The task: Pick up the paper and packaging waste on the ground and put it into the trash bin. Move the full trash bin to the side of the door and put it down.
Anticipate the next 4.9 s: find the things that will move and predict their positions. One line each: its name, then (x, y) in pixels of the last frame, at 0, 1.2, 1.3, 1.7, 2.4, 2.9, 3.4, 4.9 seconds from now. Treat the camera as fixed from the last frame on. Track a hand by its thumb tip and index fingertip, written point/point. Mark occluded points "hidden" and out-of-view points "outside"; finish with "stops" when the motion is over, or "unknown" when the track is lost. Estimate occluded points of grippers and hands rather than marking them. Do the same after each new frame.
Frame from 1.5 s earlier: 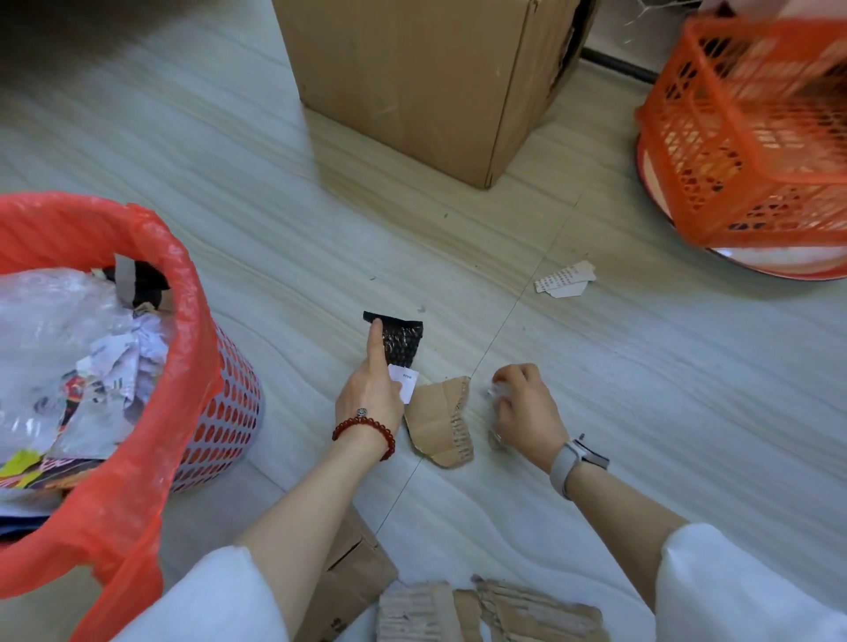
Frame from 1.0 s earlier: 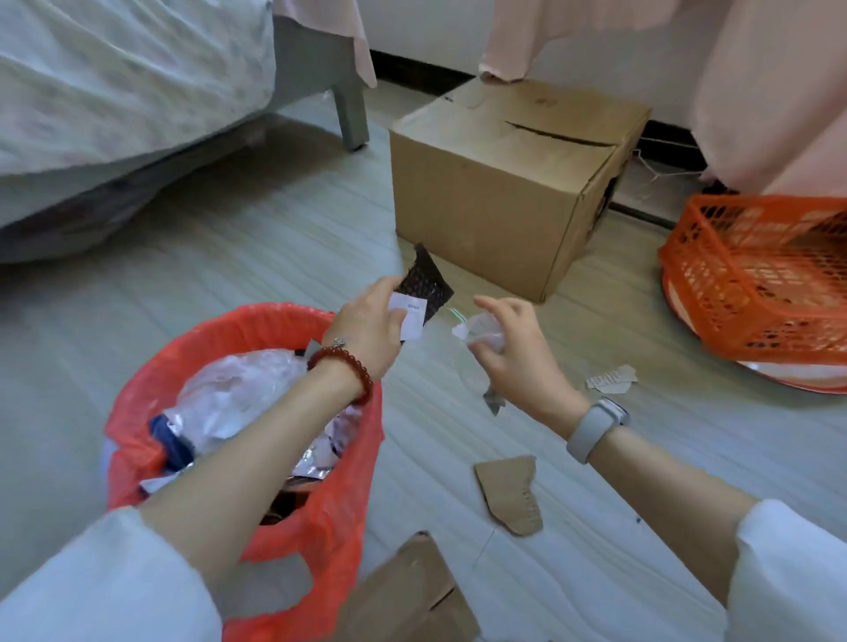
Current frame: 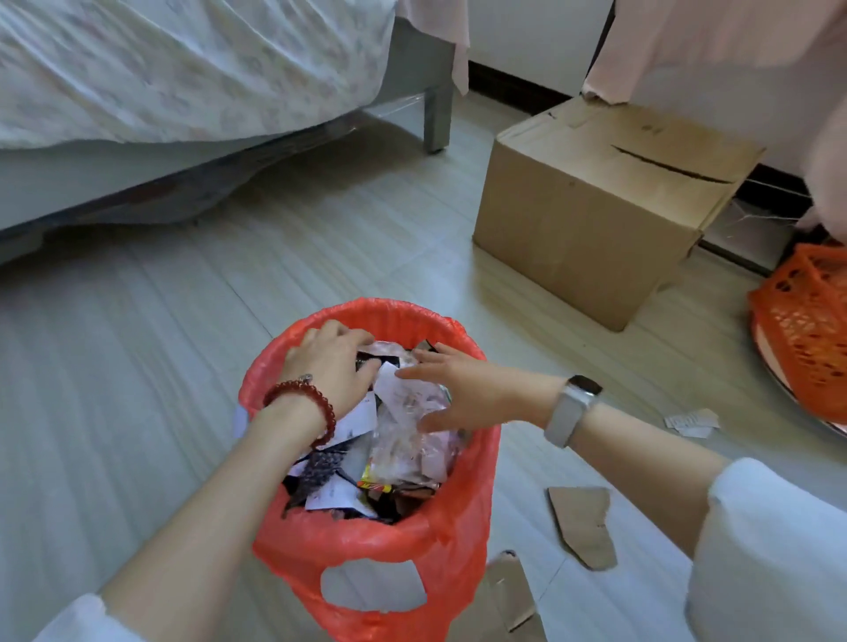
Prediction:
mesh trash bin with red liner: (373, 443) (373, 443) (373, 443) (373, 443) (373, 443) (373, 443) (373, 443) (229, 441)
white printed paper scrap: (692, 424) (701, 485) (717, 501) outside hidden hidden hidden hidden
left hand: (384, 352)/(380, 329) (616, 452)/(603, 430) (621, 443)/(607, 425) (787, 332)/(703, 331) unknown
right hand: (418, 414)/(400, 362) (699, 501)/(692, 485) (718, 515)/(705, 502) outside unknown

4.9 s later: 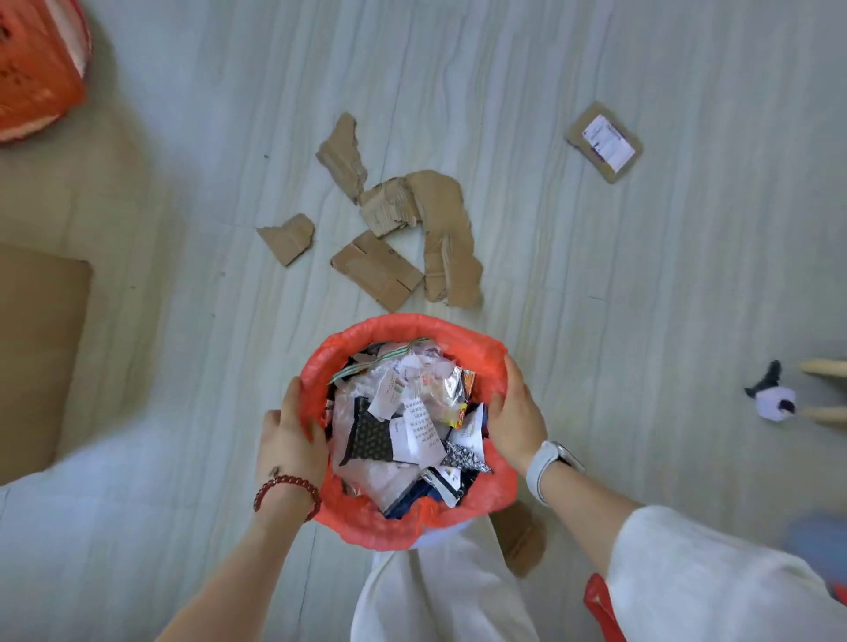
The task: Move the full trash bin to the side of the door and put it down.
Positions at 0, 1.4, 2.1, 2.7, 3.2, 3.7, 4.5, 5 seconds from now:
mesh trash bin with red liner: (408, 430) outside (767, 290) (758, 286) (758, 286) (758, 286) (768, 300) outside
dark bubble wrap scrap: (766, 379) (766, 379) (766, 379) (766, 379) (753, 407) outside (575, 177) (575, 177)
white packaging scrap with black curl: (776, 404) (776, 404) (776, 404) (762, 406) (771, 423) outside (513, 229) (513, 229)
left hand: (311, 415)/(298, 372) outside (843, 244)/(843, 211) (773, 384)/(793, 370) (753, 401)/(751, 397) outside outside outside
right hand: (496, 388)/(506, 347) outside outside (752, 423)/(773, 409) (780, 430)/(802, 430) outside outside outside

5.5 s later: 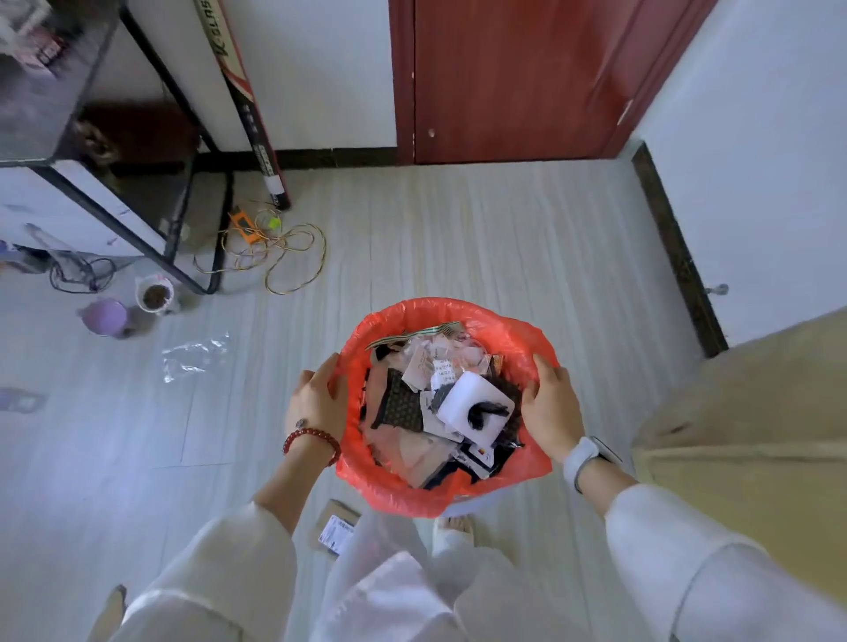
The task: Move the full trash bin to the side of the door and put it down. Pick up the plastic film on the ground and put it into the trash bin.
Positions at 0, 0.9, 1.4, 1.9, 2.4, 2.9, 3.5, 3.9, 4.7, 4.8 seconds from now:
mesh trash bin with red liner: (441, 405) (354, 194) (361, 185) (360, 171) stops
clear plastic film: (195, 357) (195, 357) (195, 357) (195, 357) (195, 357) (195, 357) (197, 363) (202, 374) (136, 238) (169, 216)
left hand: (338, 371)/(336, 351) (271, 143)/(269, 132) (310, 159)/(306, 154) (316, 152)/(311, 155) (237, 227)/(231, 230) (145, 364)/(136, 370) (241, 416)/(221, 421) (203, 392)/(165, 388) (127, 268)/(126, 269) (154, 236)/(153, 236)
right hand: (531, 381)/(533, 349) (381, 128)/(384, 120) (381, 152)/(383, 145) (369, 149)/(373, 141) (275, 207)/(273, 212) (190, 318)/(185, 323) (228, 359)/(223, 356) (213, 362)/(215, 365) (153, 223)/(160, 224) (192, 217)/(194, 213)

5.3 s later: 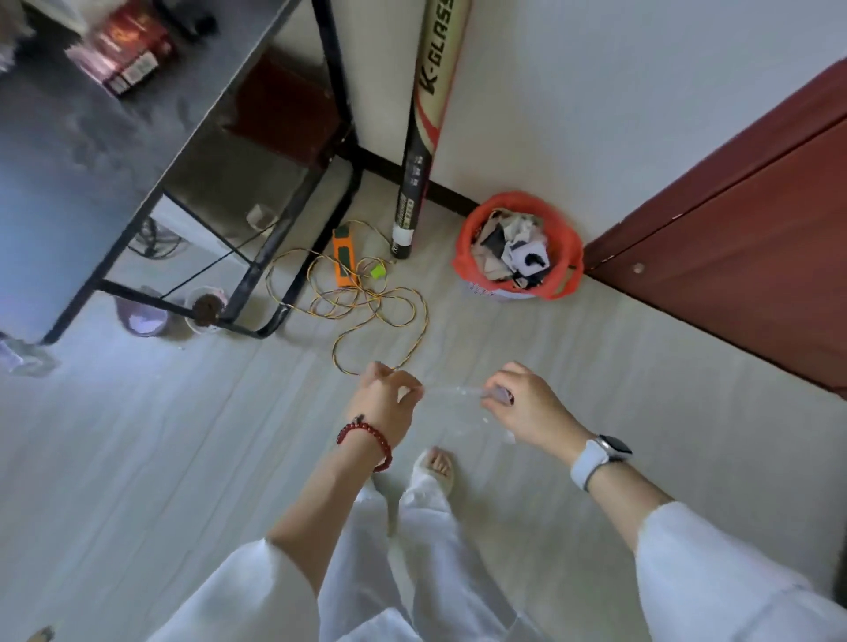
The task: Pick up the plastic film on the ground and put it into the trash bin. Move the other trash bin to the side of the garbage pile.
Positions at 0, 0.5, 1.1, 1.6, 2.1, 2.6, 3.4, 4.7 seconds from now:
clear plastic film: (457, 404) (555, 221) (506, 236) (513, 228) (513, 228) (513, 228) hidden hidden
left hand: (417, 382)/(420, 381) (468, 236)/(464, 216) (479, 263)/(469, 230) (475, 254)/(467, 227) (476, 191)/(464, 174) (295, 425)/(270, 417) outside outside
right hand: (486, 400)/(493, 400) (574, 237)/(580, 234) (488, 267)/(491, 253) (499, 262)/(494, 258) (528, 182)/(516, 180) (372, 311)/(352, 316) outside outside

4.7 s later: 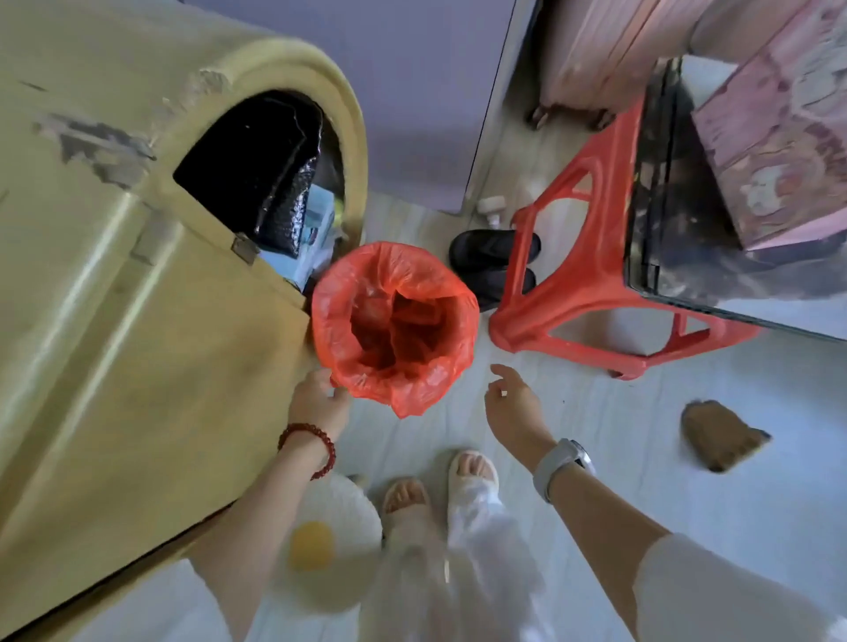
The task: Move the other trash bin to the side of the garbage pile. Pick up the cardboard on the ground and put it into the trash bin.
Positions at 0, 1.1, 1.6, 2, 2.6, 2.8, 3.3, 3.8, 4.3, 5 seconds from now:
blue-grey trash bin with red liner: (394, 327) (612, 519) outside outside outside outside outside stops
left hand: (339, 385)/(335, 381) (539, 443)/(526, 417) outside outside outside outside outside outside outside outside
right hand: (497, 385)/(489, 360) (764, 612)/(767, 588) outside outside outside outside outside outside outside outside

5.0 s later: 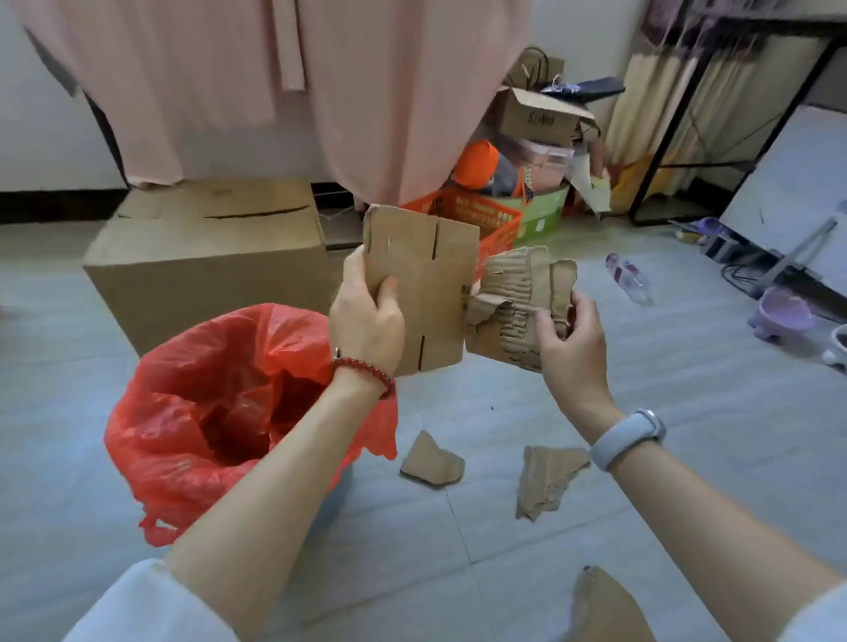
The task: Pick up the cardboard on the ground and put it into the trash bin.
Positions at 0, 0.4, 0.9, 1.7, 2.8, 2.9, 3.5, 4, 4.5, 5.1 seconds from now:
rectangular slotted cardboard piece: (417, 289) (235, 350) (251, 411) (251, 411) (251, 411) (251, 411) (251, 411) (251, 411) (251, 411) hidden
torn corrugated cardboard piece: (519, 307) (290, 361) (298, 408) hidden hidden hidden hidden hidden hidden hidden
small notched cardboard piece: (431, 462) (431, 462) (439, 464) (453, 467) (294, 407) (273, 399) hidden hidden hidden hidden
tapered torn cardboard piece: (547, 478) (547, 478) (547, 478) (536, 462) (316, 418) (286, 412) hidden hidden hidden hidden
folded cardboard piece: outside outside outside outside outside outside outside outside (398, 351) (199, 428)
long rounded cardboard piece: (609, 609) (609, 609) (609, 609) (609, 609) (609, 609) (609, 609) outside (564, 626) (511, 326) (285, 379)
left hand: (386, 277)/(373, 240) (178, 333)/(164, 273) (435, 415)/(451, 392) (436, 466)/(430, 453) (338, 378)/(338, 358) (391, 410)/(394, 388) outside/(548, 633) outside/(494, 561) (409, 334)/(362, 253) (174, 458)/(147, 413)
right hand: (539, 304)/(546, 290) (286, 335)/(309, 301) (510, 406)/(502, 396) (532, 514)/(531, 493) (416, 355)/(408, 334) (449, 378)/(438, 361) outside/(635, 595) (579, 617)/(610, 593) (556, 328)/(565, 327) (286, 402)/(287, 367)

